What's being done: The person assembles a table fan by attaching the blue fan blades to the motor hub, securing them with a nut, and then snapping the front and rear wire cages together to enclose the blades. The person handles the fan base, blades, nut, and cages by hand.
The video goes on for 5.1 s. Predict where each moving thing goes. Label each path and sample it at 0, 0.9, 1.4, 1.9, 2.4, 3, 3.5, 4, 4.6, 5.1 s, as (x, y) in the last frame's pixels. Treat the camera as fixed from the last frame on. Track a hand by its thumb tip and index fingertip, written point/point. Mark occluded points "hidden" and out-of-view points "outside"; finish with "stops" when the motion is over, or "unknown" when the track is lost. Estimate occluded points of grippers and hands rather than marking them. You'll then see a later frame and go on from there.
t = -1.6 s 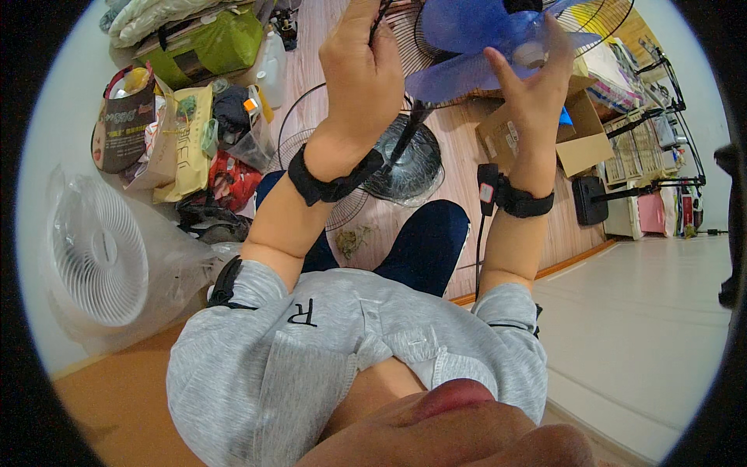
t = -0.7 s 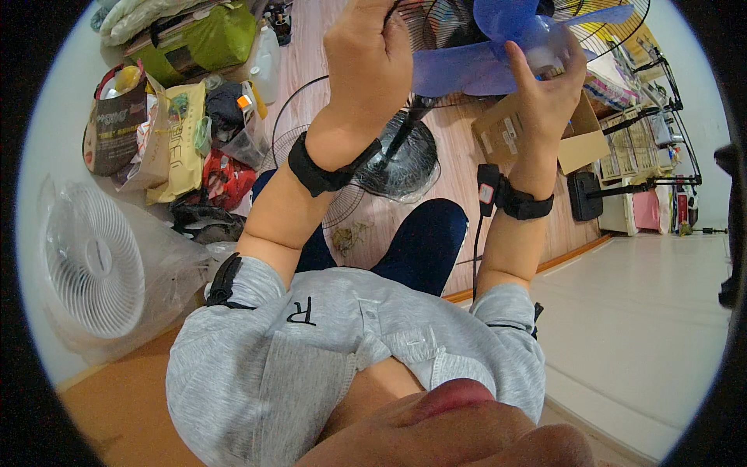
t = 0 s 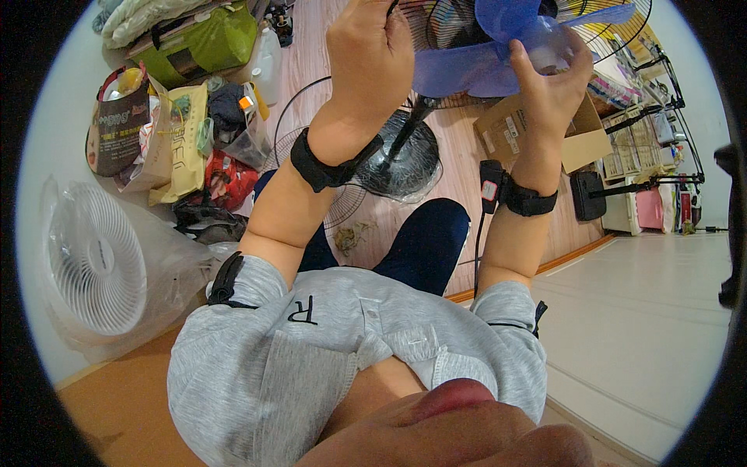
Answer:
blue fan blades: (511, 44) (500, 26) (499, 32) (499, 35) (502, 79) stops
white blade nut: (545, 57) (527, 44) (539, 45) (535, 42) (534, 72) stops
black front wire cage: (328, 187) (328, 187) (328, 187) (328, 187) (328, 187) (328, 187) (328, 187) (328, 187) (328, 187) (274, 180)
left hand: outside (467, 68)/(481, 42) (485, 32)/(488, 28) (486, 28)/(488, 25) (461, 49)/(473, 39) (444, 56)/(460, 49) (365, 156)/(372, 148) (352, 184)/(359, 175) (337, 207)/(340, 201) (320, 211)/(321, 207)
right hand: (509, 45)/(565, 31) (514, 31)/(524, 48) (512, 28)/(528, 40) (506, 31)/(525, 37) (555, 71)/(568, 71) (541, 90)/(548, 83) (453, 141)/(449, 130) (408, 173)/(407, 162) (372, 217)/(374, 211) (377, 218)/(378, 219)

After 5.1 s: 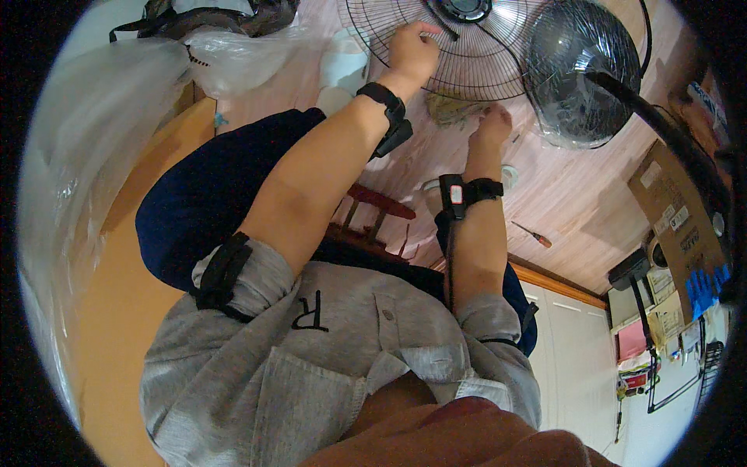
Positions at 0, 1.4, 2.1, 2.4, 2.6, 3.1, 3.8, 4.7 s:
black front wire cage: (465, 23) outside outside hidden (533, 215) (480, 59) outside outside
black plastic cage rim ring: (537, 18) (537, 18) outside (544, 23) (562, 76) (549, 235) (592, 266) (568, 349)
crumpled dirty rag: (455, 110) hidden hidden (499, 125) (538, 180) (565, 371) (564, 374) (479, 432)
left hand: (432, 40)/(436, 34) (504, 94)/(521, 88) (524, 78)/(535, 69) (523, 56)/(531, 48) (508, 58)/(513, 50) (451, 78)/(463, 75) (584, 288)/(584, 274) (563, 339)/(552, 307)
right hand: (492, 102)/(490, 101) (453, 82)/(458, 74) (455, 69)/(461, 62) (521, 97)/(530, 96) (574, 156)/(586, 161) (605, 326)/(618, 328) (648, 312)/(651, 310) (615, 366)/(646, 326)

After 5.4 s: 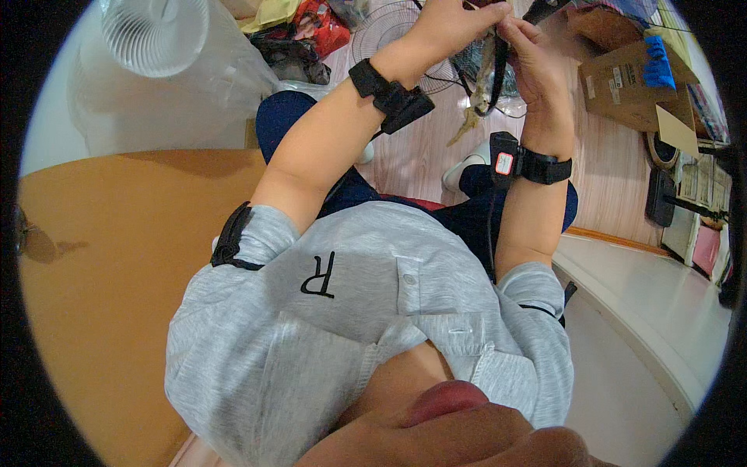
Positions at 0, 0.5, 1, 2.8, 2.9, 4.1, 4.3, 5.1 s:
black plastic cage rim ring: (490, 64) (470, 39) (477, 34) (475, 46) (474, 46) (464, 35) (469, 46) (487, 41)
crumpled dirty rag: (476, 82) (471, 81) (471, 64) (469, 70) (470, 70) (466, 83) (469, 76) (480, 90)
left hand: (500, 1)/(502, 14) outside outside outside outside outside outside outside
right hand: (499, 22)/(489, 20) (481, 51)/(476, 52) (502, 28)/(479, 24) (482, 37)/(472, 37) (483, 38)/(472, 38) (477, 46)/(465, 47) (484, 42)/(469, 41) (494, 66)/(481, 64)

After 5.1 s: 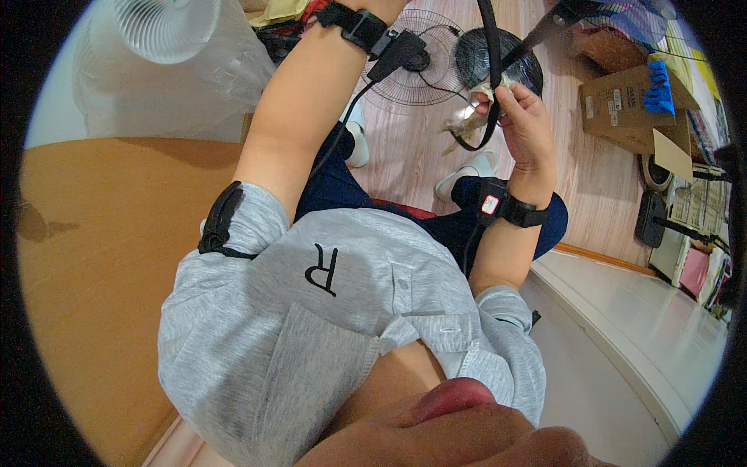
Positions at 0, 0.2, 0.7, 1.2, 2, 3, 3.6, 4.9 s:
black front wire cage: (414, 58) (414, 58) (414, 58) (414, 58) (414, 58) (414, 58) (414, 58) (408, 42)
black plastic cage rim ring: (490, 58) (485, 64) (450, 61) (447, 58) (447, 56) (463, 22) (433, 63) (403, 69)
crumpled dirty rag: (479, 107) (478, 88) (452, 130) (470, 125) (497, 78) (477, 87) (441, 125) (427, 136)
left hand: outside outside/(506, 7) outside outside (484, 24)/(494, 28) (488, 50)/(489, 48) (414, 24)/(427, 30) (366, 105)/(353, 99)
right hand: (495, 85)/(482, 81) (492, 74)/(478, 68) (457, 129)/(454, 125) (475, 117)/(477, 108) (522, 60)/(506, 58) (482, 72)/(474, 44) (460, 98)/(459, 94) (442, 114)/(449, 118)

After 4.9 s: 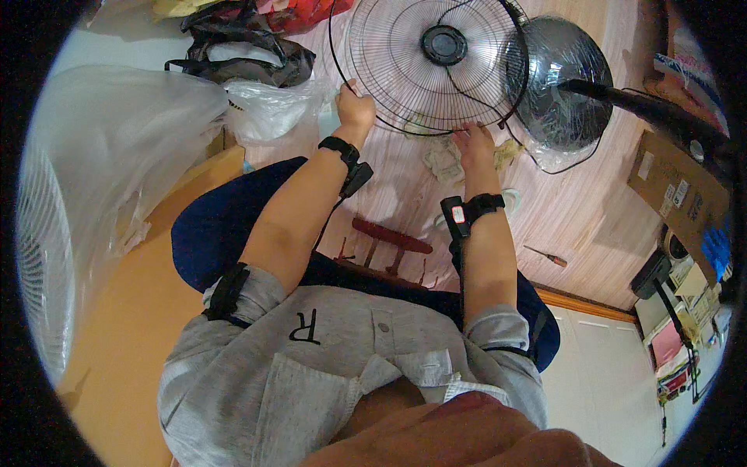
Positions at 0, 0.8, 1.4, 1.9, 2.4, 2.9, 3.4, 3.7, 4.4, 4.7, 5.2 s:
black front wire cage: (442, 49) (465, 223) (402, 460) outside outside outside outside outside outside hidden hidden
black plastic cage rim ring: (426, 47) (427, 73) (425, 109) (441, 100) (448, 283) (486, 229) (558, 277) (599, 201) (505, 245) hidden hidden
left hand: (366, 94)/(349, 81) (326, 38)/(331, 19) (268, 70)/(286, 40) (238, 73)/(250, 36) unknown
right hand: (469, 123)/(476, 122) (508, 146)/(509, 142) (550, 193)/(547, 181) (574, 237)/(595, 203) (596, 262)/(601, 227) (605, 267)/(607, 233) (622, 262)/(613, 225) (595, 240)/(598, 206) (638, 281)/(636, 222) (639, 320)/(660, 277) unknown

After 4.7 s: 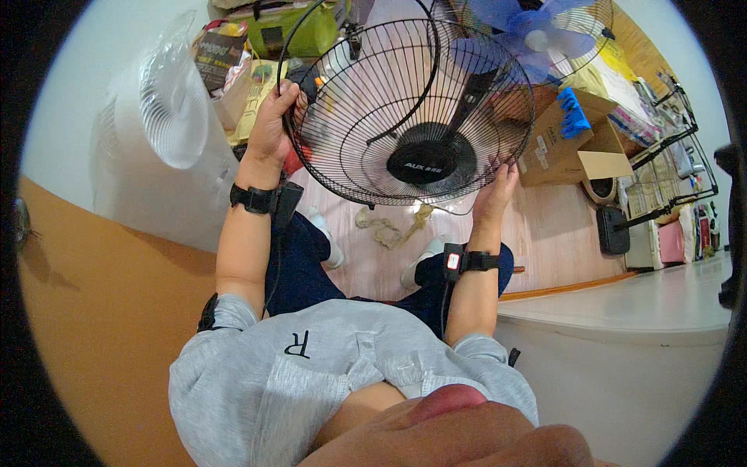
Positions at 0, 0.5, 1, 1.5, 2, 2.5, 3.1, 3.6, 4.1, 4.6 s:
black front wire cage: (414, 117) (516, 60) (527, 35) (520, 32) (505, 27) (493, 28) (499, 28) (504, 29) (509, 36) (510, 39)
black plastic cage rim ring: (356, 82) (419, 6) outside outside outside outside (331, 14) (306, 15) (325, 22) hidden
left hand: (293, 84)/(290, 87) (392, 10)/(396, 5) outside outside outside outside outside outside outside outside
right hand: (509, 163)/(510, 151) (597, 129)/(588, 110) (602, 80)/(591, 69) (595, 71)/(585, 60) (588, 63)/(583, 61) (579, 58)/(583, 65) (587, 62)/(590, 66) (594, 65)/(598, 72) (595, 60)/(598, 60) (596, 62)/(597, 62)

